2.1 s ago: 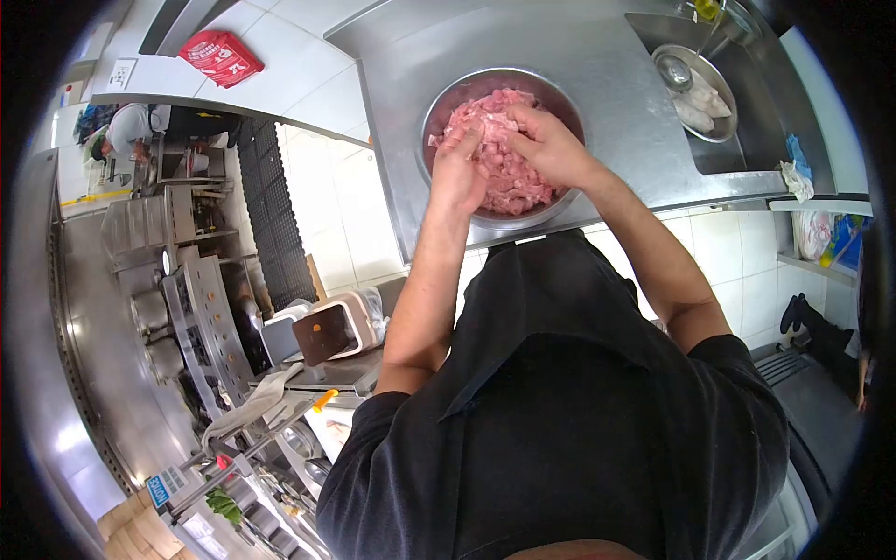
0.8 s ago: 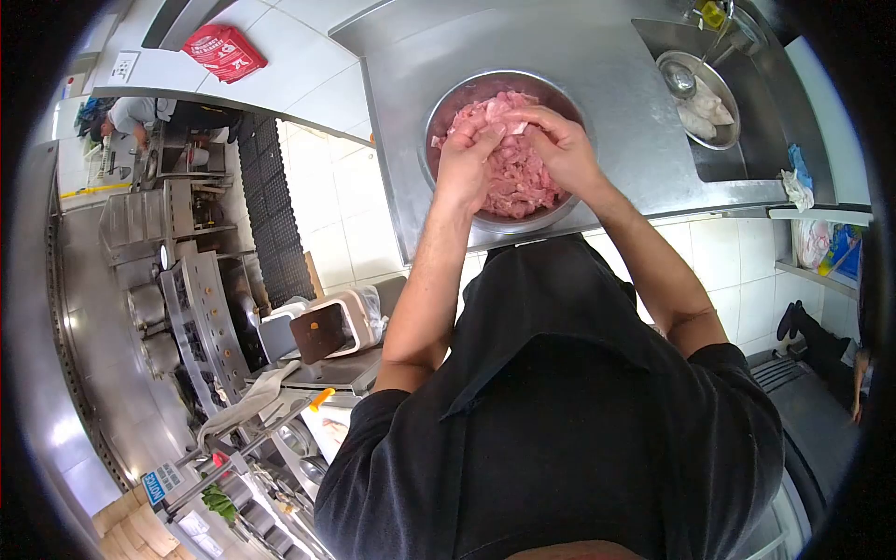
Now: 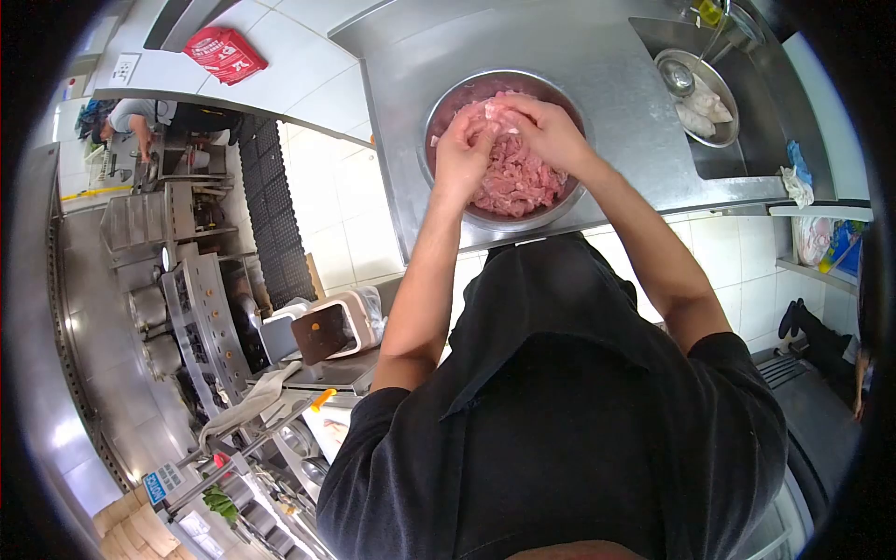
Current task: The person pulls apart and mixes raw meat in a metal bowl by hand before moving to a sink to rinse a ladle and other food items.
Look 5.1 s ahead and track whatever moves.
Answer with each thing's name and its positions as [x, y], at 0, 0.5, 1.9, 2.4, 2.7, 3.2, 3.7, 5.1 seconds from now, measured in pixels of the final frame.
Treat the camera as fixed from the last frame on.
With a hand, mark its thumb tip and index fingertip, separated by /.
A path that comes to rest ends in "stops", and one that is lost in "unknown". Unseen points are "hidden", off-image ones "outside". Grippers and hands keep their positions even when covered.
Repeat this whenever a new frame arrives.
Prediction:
pile of raw pink meat pieces: [507, 150] [500, 144] [500, 148] [493, 145] [499, 146] [496, 139] [494, 137] [497, 147]
left hand: [499, 127]/[487, 105] [523, 196]/[499, 144] [504, 167]/[480, 136] [481, 140]/[474, 119] [483, 133]/[486, 116] [471, 110]/[483, 103] [464, 108]/[478, 102] [478, 127]/[468, 115]
right hand: [508, 118]/[498, 98] [516, 164]/[508, 119] [504, 135]/[509, 100] [495, 144]/[485, 107] [497, 125]/[496, 104] [497, 111]/[487, 92] [506, 102]/[491, 91] [483, 126]/[488, 95]

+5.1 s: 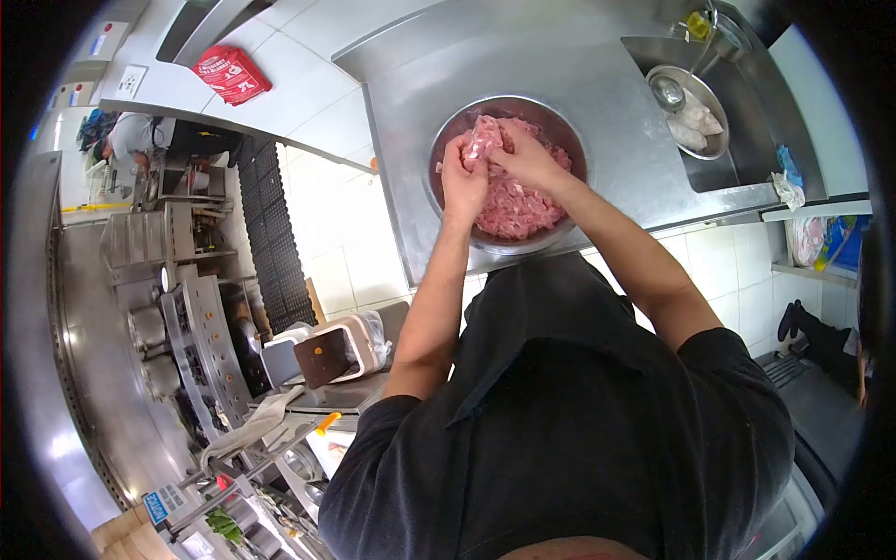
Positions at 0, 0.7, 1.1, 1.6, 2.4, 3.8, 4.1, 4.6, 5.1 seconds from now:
left hand: [482, 152]/[473, 140] [452, 145]/[459, 132] [455, 143]/[459, 133] [469, 147]/[478, 136] [493, 155]/[492, 140] [499, 146]/[493, 132] [489, 143]/[483, 132] [479, 140]/[478, 134] [488, 141]/[496, 146]
right hand: [488, 151]/[491, 120] [509, 137]/[497, 120] [506, 136]/[503, 118] [492, 145]/[491, 118] [496, 133]/[486, 129] [514, 123]/[499, 132] [496, 153]/[507, 141] [500, 158]/[509, 145] [504, 165]/[507, 140]

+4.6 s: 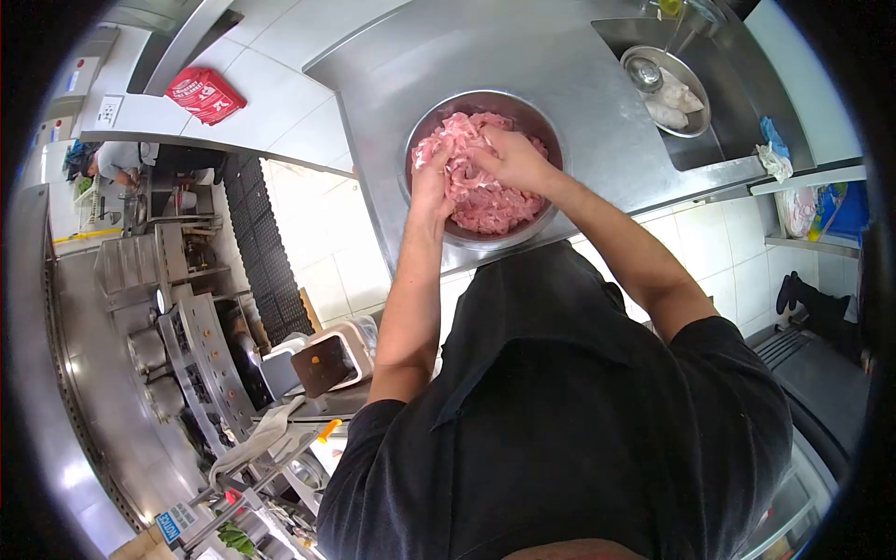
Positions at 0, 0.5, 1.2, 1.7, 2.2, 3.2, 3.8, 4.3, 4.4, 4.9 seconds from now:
pile of raw pink meat pieces: [470, 167] [471, 168] [481, 169] [487, 167] [498, 165] [494, 163] [497, 154] [486, 161] stops
left hand: [447, 138]/[447, 132] [456, 138]/[465, 143] [447, 139]/[471, 150] [480, 149]/[471, 141] [498, 157]/[490, 143] [459, 158]/[445, 147] [467, 146]/[465, 147] [471, 159]/[459, 160] stops
right hand: [469, 155]/[478, 140] [475, 161]/[476, 136] [468, 151]/[469, 125] [485, 122]/[474, 139] [499, 131]/[482, 150] [566, 138]/[555, 132] [687, 35]/[683, 36] [653, 19]/[651, 21] stops

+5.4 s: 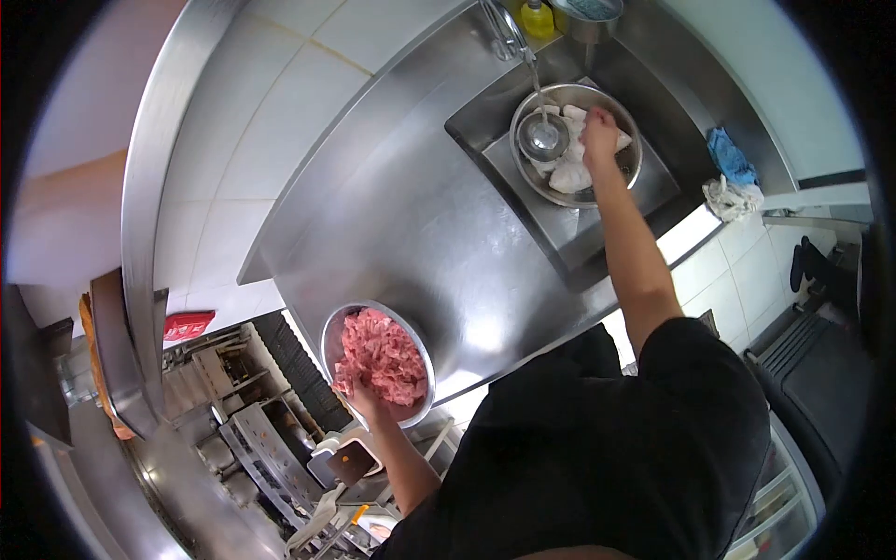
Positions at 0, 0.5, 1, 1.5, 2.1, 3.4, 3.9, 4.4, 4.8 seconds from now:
pile of raw pink meat pieces: [379, 358] [370, 383] [355, 398] [354, 406] stops
left hand: [352, 371]/[346, 365] [347, 378]/[345, 366] [349, 398]/[354, 395] [358, 404]/[366, 399] [339, 406]/[335, 391] [341, 397]/[345, 393] [337, 404]/[329, 395] [340, 405]/[325, 394] [336, 405]/[319, 393]
right hand: [590, 113]/[587, 108] [360, 376]/[345, 361] [354, 394]/[348, 370] [342, 399]/[332, 386] [339, 401]/[331, 390] [343, 399]/[338, 390] [341, 394]/[337, 380] stops

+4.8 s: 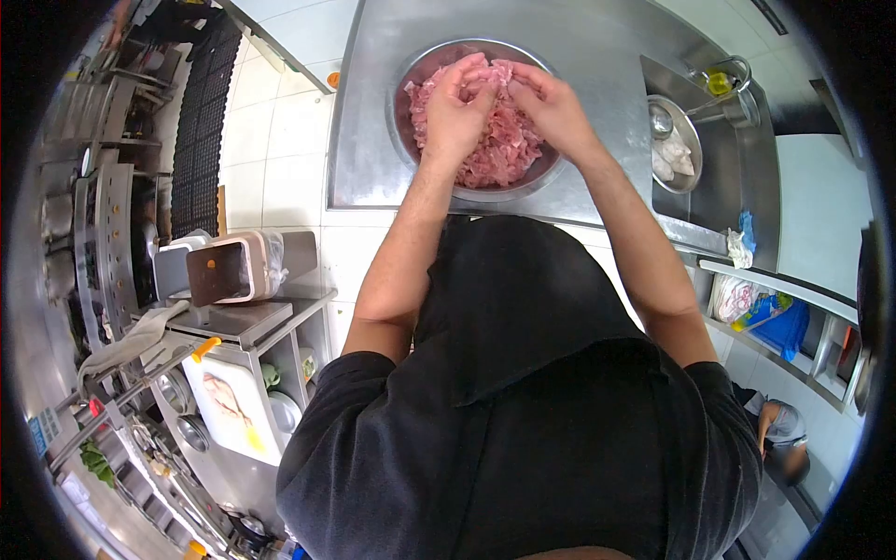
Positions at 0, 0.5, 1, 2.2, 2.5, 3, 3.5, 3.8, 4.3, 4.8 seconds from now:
left hand: [497, 86]/[483, 57] [499, 89]/[485, 62] [502, 84]/[490, 69] [487, 92]/[493, 70] [484, 90]/[487, 69] [482, 87]/[479, 66] [484, 84]/[484, 67] [474, 82]/[481, 68] [452, 82]/[453, 69] [450, 79]/[453, 67]
right hand: [508, 90]/[505, 69] [508, 84]/[497, 65] [503, 82]/[495, 67] [508, 81]/[496, 82] [521, 70]/[510, 73] [503, 80]/[508, 85] [495, 79]/[497, 85] [499, 79]/[496, 86] [517, 75]/[511, 80] [506, 94]/[511, 88]

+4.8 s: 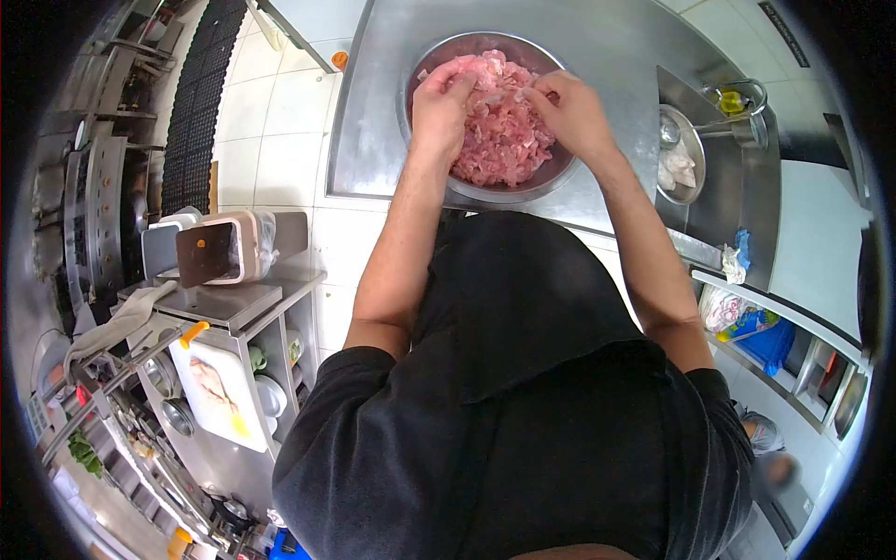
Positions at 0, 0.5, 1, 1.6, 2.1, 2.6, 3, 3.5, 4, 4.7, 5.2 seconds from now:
left hand: [472, 74]/[476, 62] [488, 80]/[498, 65] [507, 88]/[509, 65] [496, 90]/[506, 65] [505, 91]/[513, 65] [508, 95]/[516, 64] [517, 97]/[522, 66] [517, 97]/[518, 67] [495, 83]/[500, 75] [498, 82]/[503, 85] [466, 77]/[478, 72]
right hand: [528, 96]/[533, 90] [496, 88]/[504, 72] [515, 75]/[514, 71] [512, 87]/[510, 73] [511, 77]/[514, 73] [514, 80]/[516, 77] [519, 79]/[517, 79] [514, 79]/[524, 94] [532, 72]/[527, 89] [514, 94]/[509, 86] [532, 72]/[521, 59]

